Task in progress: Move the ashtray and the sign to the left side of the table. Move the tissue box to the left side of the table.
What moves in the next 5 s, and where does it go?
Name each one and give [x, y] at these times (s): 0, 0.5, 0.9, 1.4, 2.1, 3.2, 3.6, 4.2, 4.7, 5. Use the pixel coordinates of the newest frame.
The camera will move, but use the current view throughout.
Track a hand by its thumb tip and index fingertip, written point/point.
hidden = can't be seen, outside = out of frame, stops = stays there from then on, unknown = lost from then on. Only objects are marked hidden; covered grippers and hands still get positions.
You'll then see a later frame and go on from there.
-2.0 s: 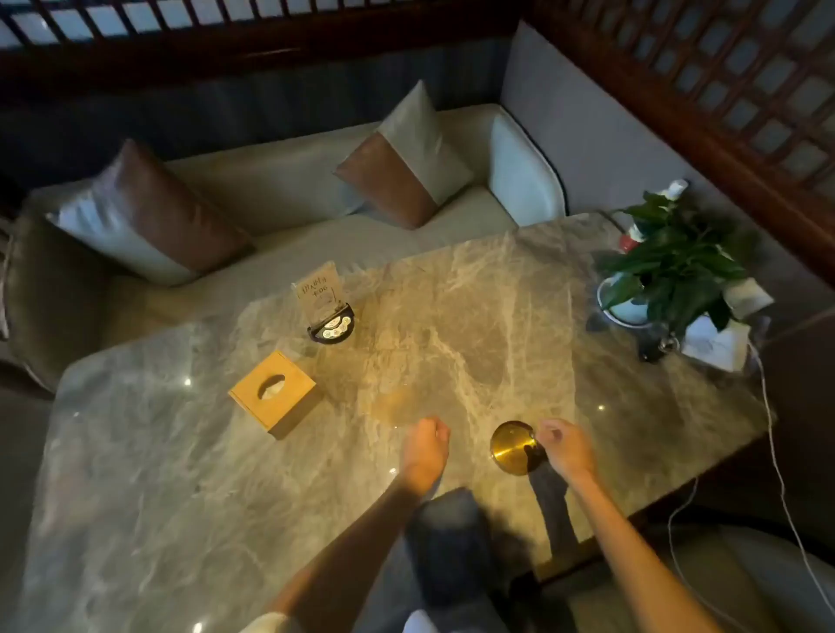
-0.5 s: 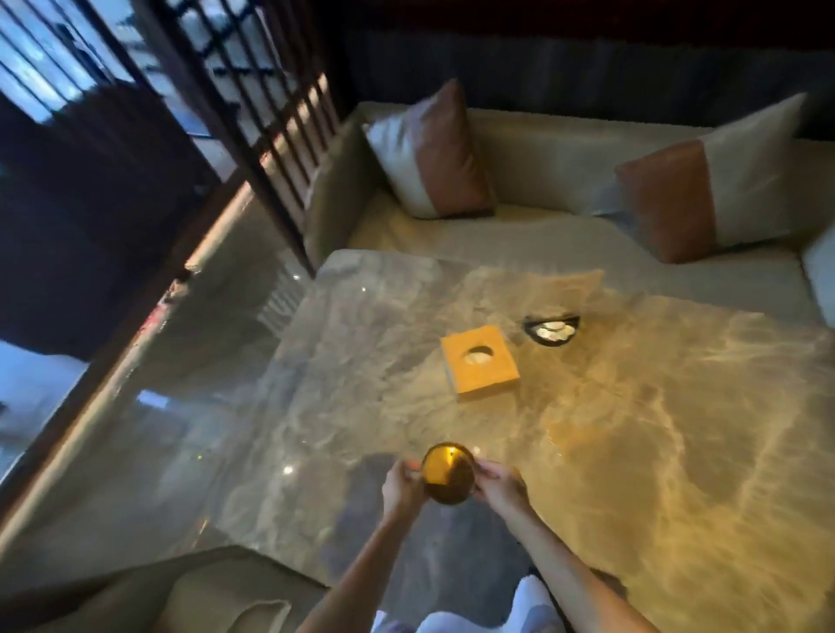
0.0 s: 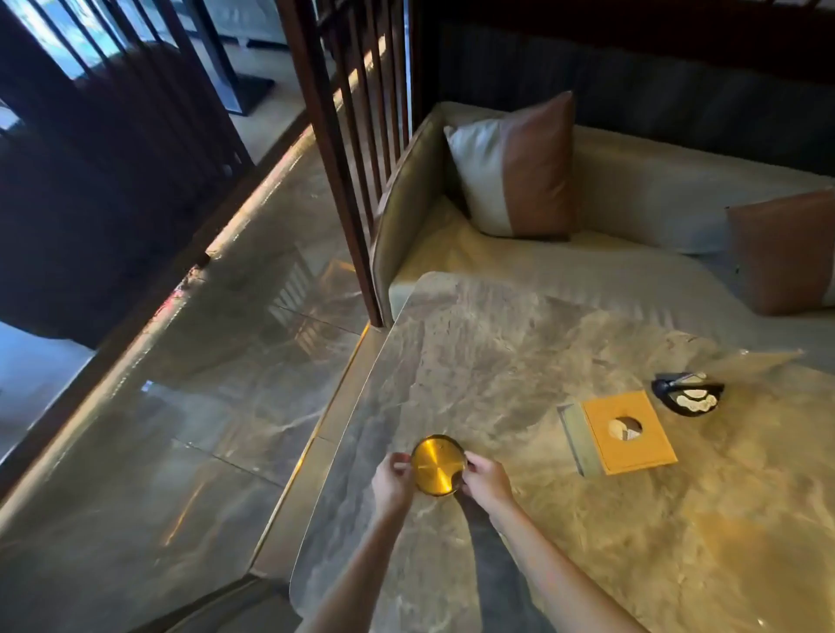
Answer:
acrylic table sign with black base: [698, 386] [698, 386] [698, 386] [704, 383] [706, 369] [434, 362] [444, 368] [430, 355] stops
tan square tissue box: [622, 432] [622, 432] [622, 432] [622, 432] [622, 432] [622, 432] [622, 432] [629, 434] [616, 446] [539, 531]
left hand: [409, 476]/[413, 466] [449, 433]/[441, 434] [694, 347]/[688, 346] [760, 369]/[754, 354] [755, 334]/[760, 340] [412, 339]/[414, 345] [468, 300]/[464, 279] [626, 441]/[627, 443] [600, 469]/[587, 449] [518, 566]/[526, 544]
right hand: [465, 475]/[455, 459] [511, 444]/[500, 432] outside/[820, 325] [767, 399]/[749, 380] [771, 397]/[759, 374] [450, 372]/[438, 360] [530, 344]/[526, 327] [671, 430]/[665, 423] [659, 459]/[648, 437] [584, 559]/[581, 526]

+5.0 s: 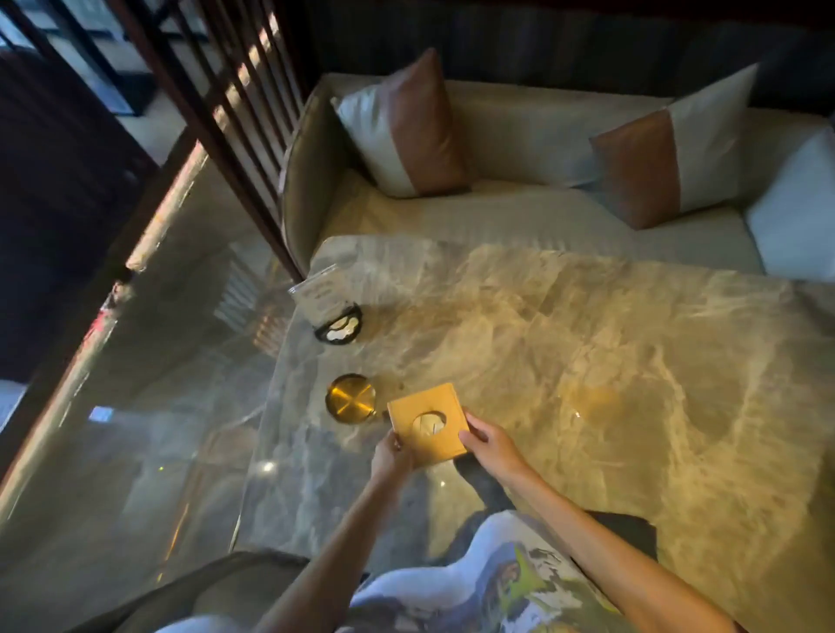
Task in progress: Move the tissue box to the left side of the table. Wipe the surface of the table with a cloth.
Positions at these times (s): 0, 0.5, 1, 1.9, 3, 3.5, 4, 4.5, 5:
tan square tissue box: [428, 424] [334, 490] [334, 497] [350, 498] [350, 498] [350, 498] [350, 498] [350, 498] hidden
dark grey cloth: [626, 535] [626, 535] [626, 535] [577, 543] [563, 453] [591, 423] [613, 401] [624, 432] [748, 371]
left hand: [410, 452]/[418, 436] [311, 537]/[320, 510] [299, 533]/[283, 506] [555, 529]/[558, 538] [692, 520]/[676, 513] [737, 507]/[724, 488] [749, 474]/[743, 467] [612, 430]/[599, 418] [507, 411]/[492, 383]
right hand: [463, 435]/[464, 414] [366, 494]/[368, 466] [372, 490]/[375, 460] [655, 570]/[637, 537] [681, 473]/[632, 484] [744, 458]/[659, 459] [734, 429]/[686, 428] [728, 444]/[692, 438] [824, 360]/[754, 346]

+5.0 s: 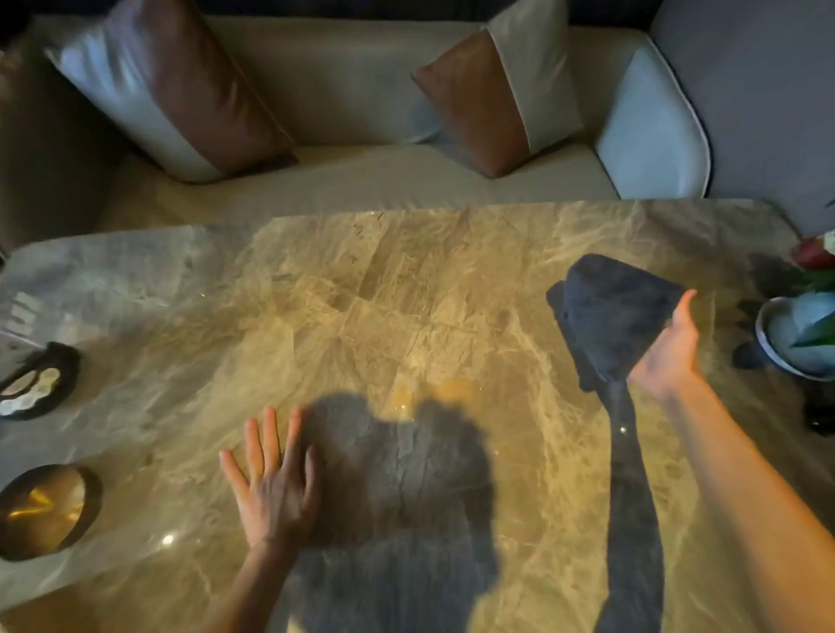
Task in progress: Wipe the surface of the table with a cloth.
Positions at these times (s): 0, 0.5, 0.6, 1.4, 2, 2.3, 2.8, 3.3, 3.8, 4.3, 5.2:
dark grey cloth: [618, 313] [518, 351] [504, 355] [428, 393] [395, 408] [445, 415] [375, 404] [439, 373] [401, 448] [353, 389] [449, 345]
left hand: [313, 454]/[294, 415] [308, 455]/[287, 411] [308, 456]/[287, 412] [309, 455]/[286, 412] [303, 457]/[280, 412] stops
right hand: [686, 285]/[609, 285] [541, 345]/[525, 359] [534, 348]/[521, 374] [441, 396]/[437, 366] [365, 428]/[368, 389] [419, 429]/[426, 390] [343, 426]/[344, 387] [419, 375]/[432, 342] [371, 483]/[372, 439] [323, 416]/[324, 375] [424, 350]/[440, 318]

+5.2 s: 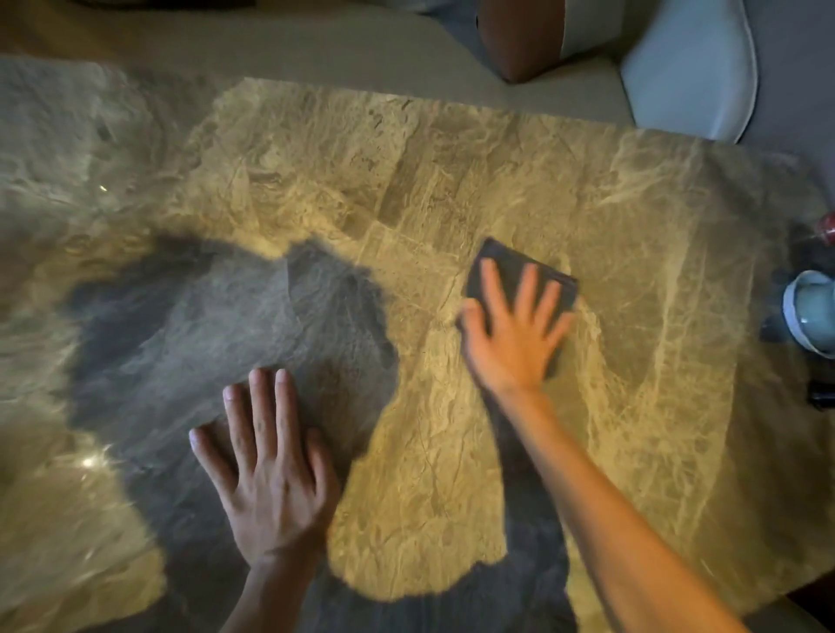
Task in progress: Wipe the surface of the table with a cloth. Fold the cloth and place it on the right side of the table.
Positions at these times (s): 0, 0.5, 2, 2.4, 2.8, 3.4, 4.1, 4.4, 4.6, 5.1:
dark grey cloth: [519, 303] [466, 305] outside outside outside outside outside outside [820, 190] [742, 287]
left hand: [310, 438]/[273, 378] [309, 437]/[272, 377] outside outside outside unknown
right hand: [468, 302]/[490, 261] [415, 317]/[434, 269] outside outside outside unknown

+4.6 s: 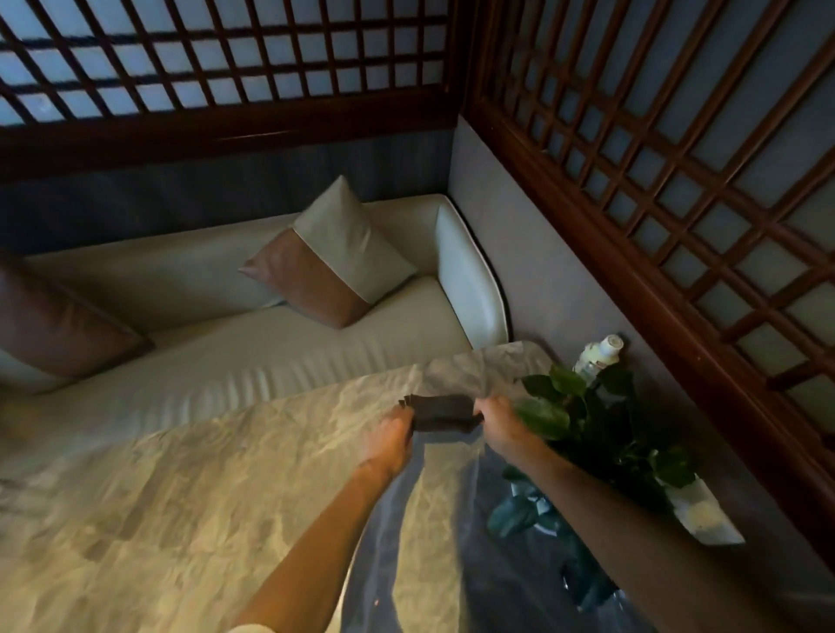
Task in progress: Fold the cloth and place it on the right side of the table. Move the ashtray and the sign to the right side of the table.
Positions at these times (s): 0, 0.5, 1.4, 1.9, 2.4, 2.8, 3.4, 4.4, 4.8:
dark grey cloth: [442, 414] [460, 487] [475, 546] stops
left hand: [413, 429]/[413, 419] [438, 539]/[442, 514] outside/[443, 612] outside outside outside outside outside outside
right hand: [482, 419]/[475, 413] [494, 501]/[492, 496] [522, 582]/[520, 573] outside outside outside outside outside outside

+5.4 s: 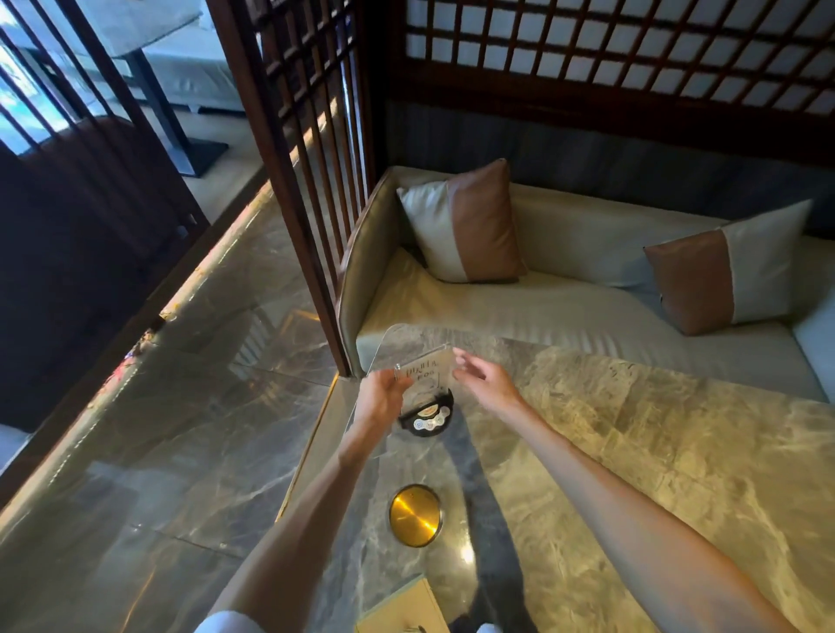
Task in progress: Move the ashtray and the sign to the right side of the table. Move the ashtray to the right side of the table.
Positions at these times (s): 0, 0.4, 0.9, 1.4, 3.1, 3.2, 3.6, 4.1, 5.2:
acrylic table sign with black base: [425, 390] [623, 414] outside outside outside stops
left hand: [407, 380]/[407, 393] [616, 387]/[630, 404] outside outside outside outside outside outside outside
right hand: [451, 371]/[455, 349] [695, 412]/[683, 352] outside outside outside outside outside outside outside

